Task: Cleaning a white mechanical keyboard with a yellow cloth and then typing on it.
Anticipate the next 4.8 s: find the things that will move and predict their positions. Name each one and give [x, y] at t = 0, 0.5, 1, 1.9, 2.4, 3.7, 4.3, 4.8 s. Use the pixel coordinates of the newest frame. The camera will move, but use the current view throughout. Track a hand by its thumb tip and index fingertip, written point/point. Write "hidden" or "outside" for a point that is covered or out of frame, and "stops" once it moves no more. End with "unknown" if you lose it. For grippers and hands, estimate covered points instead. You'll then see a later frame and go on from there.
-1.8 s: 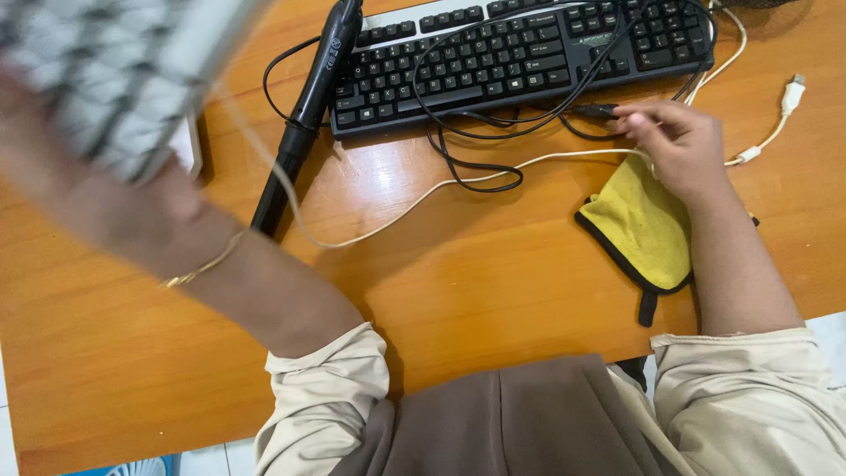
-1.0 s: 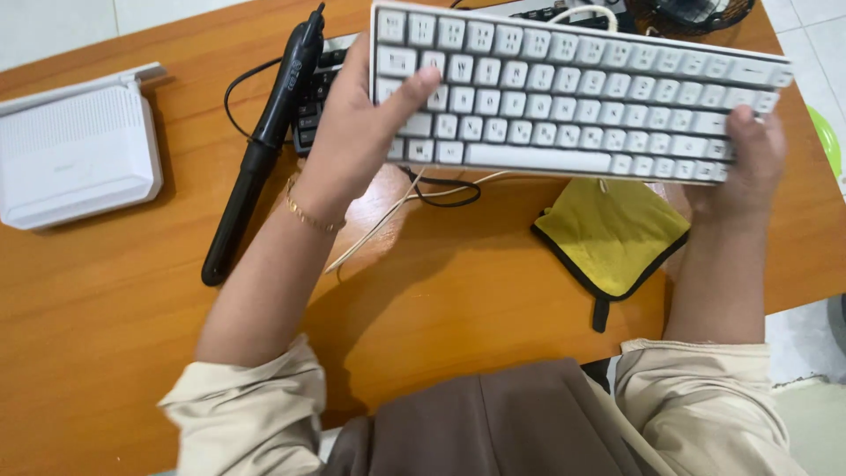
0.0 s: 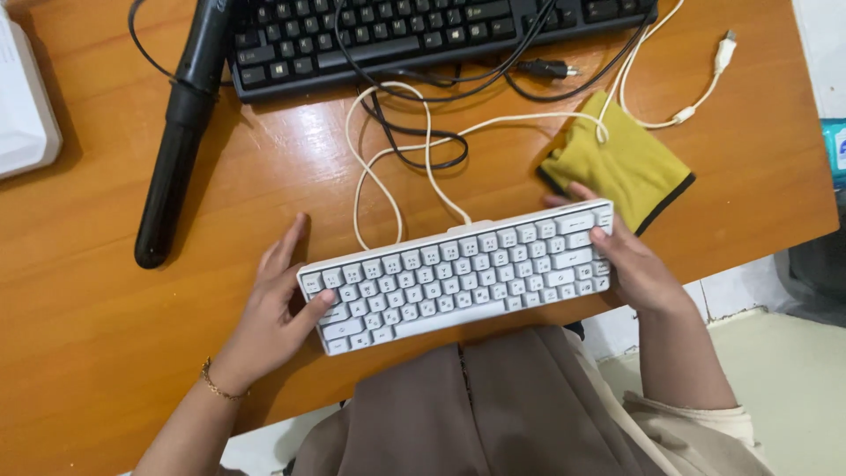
white mechanical keyboard: [459, 276] [463, 260] [468, 265] [465, 270] [490, 274] [463, 238] [459, 234] [429, 221]
yellow cloth with black trim: [617, 168] [624, 151] [637, 151] [649, 144] [634, 162] stops
left hand: [330, 293]/[328, 263] [347, 284]/[314, 273] [377, 240]/[375, 213] [328, 151]/[322, 122] [392, 334]/[380, 259] [376, 312]/[355, 239] [376, 307]/[354, 245] [355, 292]/[343, 244]
right hand: [594, 223]/[572, 186] [585, 210]/[594, 189] [584, 213]/[596, 200] [586, 211]/[594, 203] [583, 306]/[605, 195] [547, 249]/[574, 174] [545, 246]/[576, 173] [540, 231]/[567, 158]

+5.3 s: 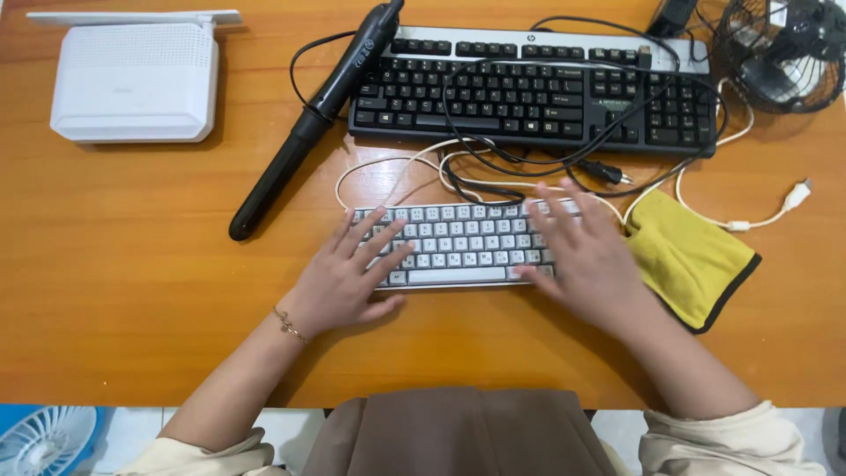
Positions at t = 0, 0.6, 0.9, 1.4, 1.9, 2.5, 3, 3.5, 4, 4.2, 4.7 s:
left hand: [404, 298]/[411, 242] [459, 284]/[454, 230] [461, 282]/[457, 228] [457, 281]/[452, 239] [446, 272]/[439, 254] [447, 272]/[443, 250] [452, 273]/[446, 226] [451, 273]/[446, 226] [450, 273]/[445, 226] [450, 274]/[445, 226] [451, 274]/[441, 219]
right hand: [518, 265]/[534, 201] [478, 284]/[483, 225] [477, 284]/[484, 223] [479, 282]/[482, 227] [486, 281]/[487, 253] [481, 282]/[489, 239] [478, 282]/[498, 205] [481, 275]/[498, 203] [476, 277]/[490, 205] [476, 278]/[490, 204] [477, 282]/[485, 210]

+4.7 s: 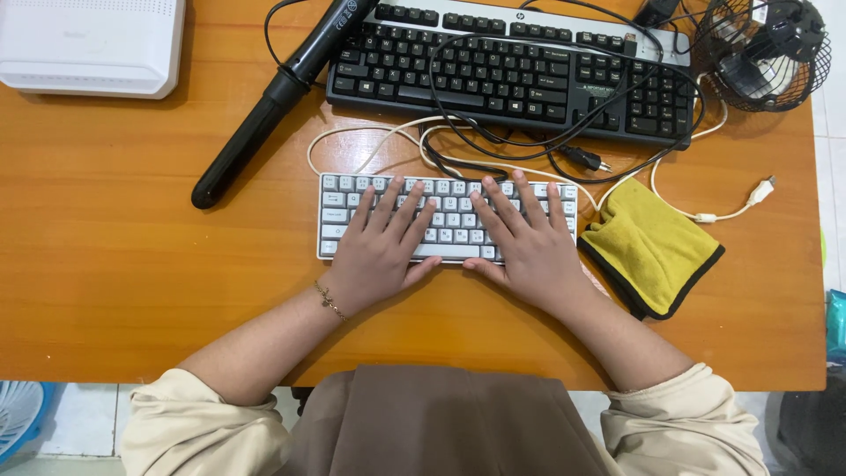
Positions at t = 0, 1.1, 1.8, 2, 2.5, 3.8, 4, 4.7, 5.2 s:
left hand: [437, 259]/[430, 202] [430, 255]/[440, 217] [434, 262]/[439, 218] [436, 268]/[445, 218] [431, 261]/[442, 219] [436, 270]/[424, 223] [436, 269]/[421, 218] [438, 270]/[416, 212] [364, 220]/[364, 196]
right hand: [463, 267]/[475, 196] [467, 267]/[462, 222] [466, 266]/[462, 220] [464, 271]/[464, 218] [467, 269]/[475, 209] [470, 270]/[489, 217] [470, 273]/[492, 218] [468, 273]/[487, 215] [539, 235]/[535, 209]

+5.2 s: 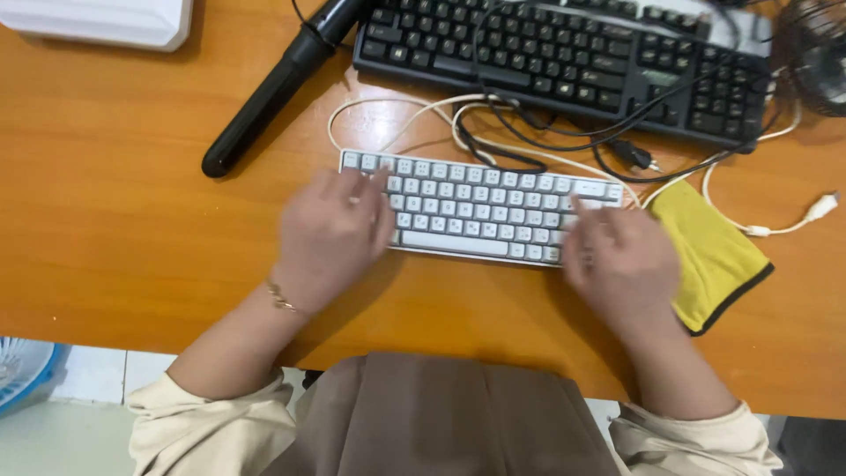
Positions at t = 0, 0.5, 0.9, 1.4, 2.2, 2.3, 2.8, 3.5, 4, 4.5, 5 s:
left hand: [384, 198]/[386, 171] [350, 190]/[357, 175] [362, 191]/[375, 170] [374, 201]/[387, 174] [383, 212]/[395, 182] [383, 212]/[396, 182] [396, 218]/[411, 184] [411, 227]/[417, 202] [424, 239]/[431, 206] [430, 249]/[440, 220] [437, 261]/[441, 234]
right hand: [573, 228]/[574, 199] [626, 206]/[614, 194] [613, 207]/[598, 187] [592, 213]/[573, 188] [550, 224]/[533, 191] [547, 227]/[533, 193] [522, 233]/[522, 200] [510, 252]/[509, 216] [492, 268]/[488, 217] [494, 273]/[489, 227] [495, 277]/[490, 233]

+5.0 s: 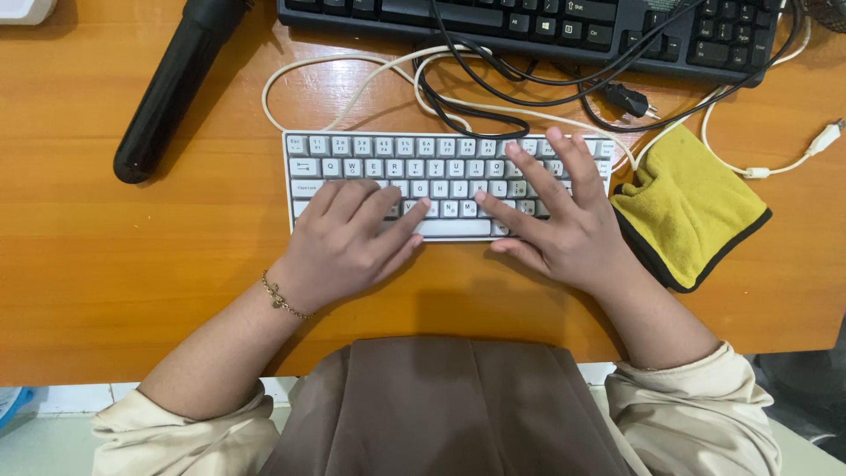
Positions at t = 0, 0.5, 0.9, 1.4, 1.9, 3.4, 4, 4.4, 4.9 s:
left hand: [417, 235]/[420, 204] [419, 241]/[424, 210] [414, 234]/[407, 209] [413, 234]/[407, 212] [400, 211]/[378, 221] [303, 243]/[280, 223] [362, 258]/[348, 219] [372, 246]/[354, 205] [377, 249]/[365, 208]
right hand: [485, 246]/[478, 195] [486, 258]/[484, 213] [483, 257]/[474, 213] [481, 258]/[476, 212] [508, 221]/[515, 212] [573, 253]/[580, 230] [528, 251]/[537, 220] [535, 242]/[544, 213] [498, 254]/[508, 218]

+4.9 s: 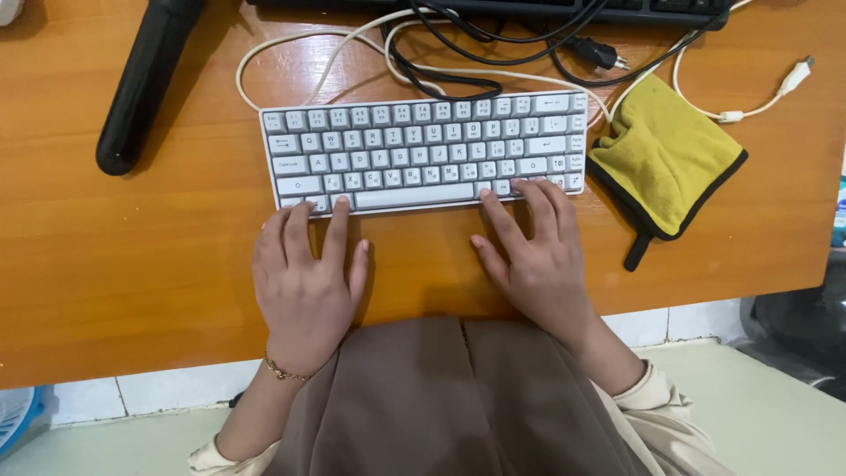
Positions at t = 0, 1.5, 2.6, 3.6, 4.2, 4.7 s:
right hand: [479, 235]/[484, 197] [501, 222]/[512, 180] [491, 221]/[509, 179] [491, 219]/[502, 181] stops

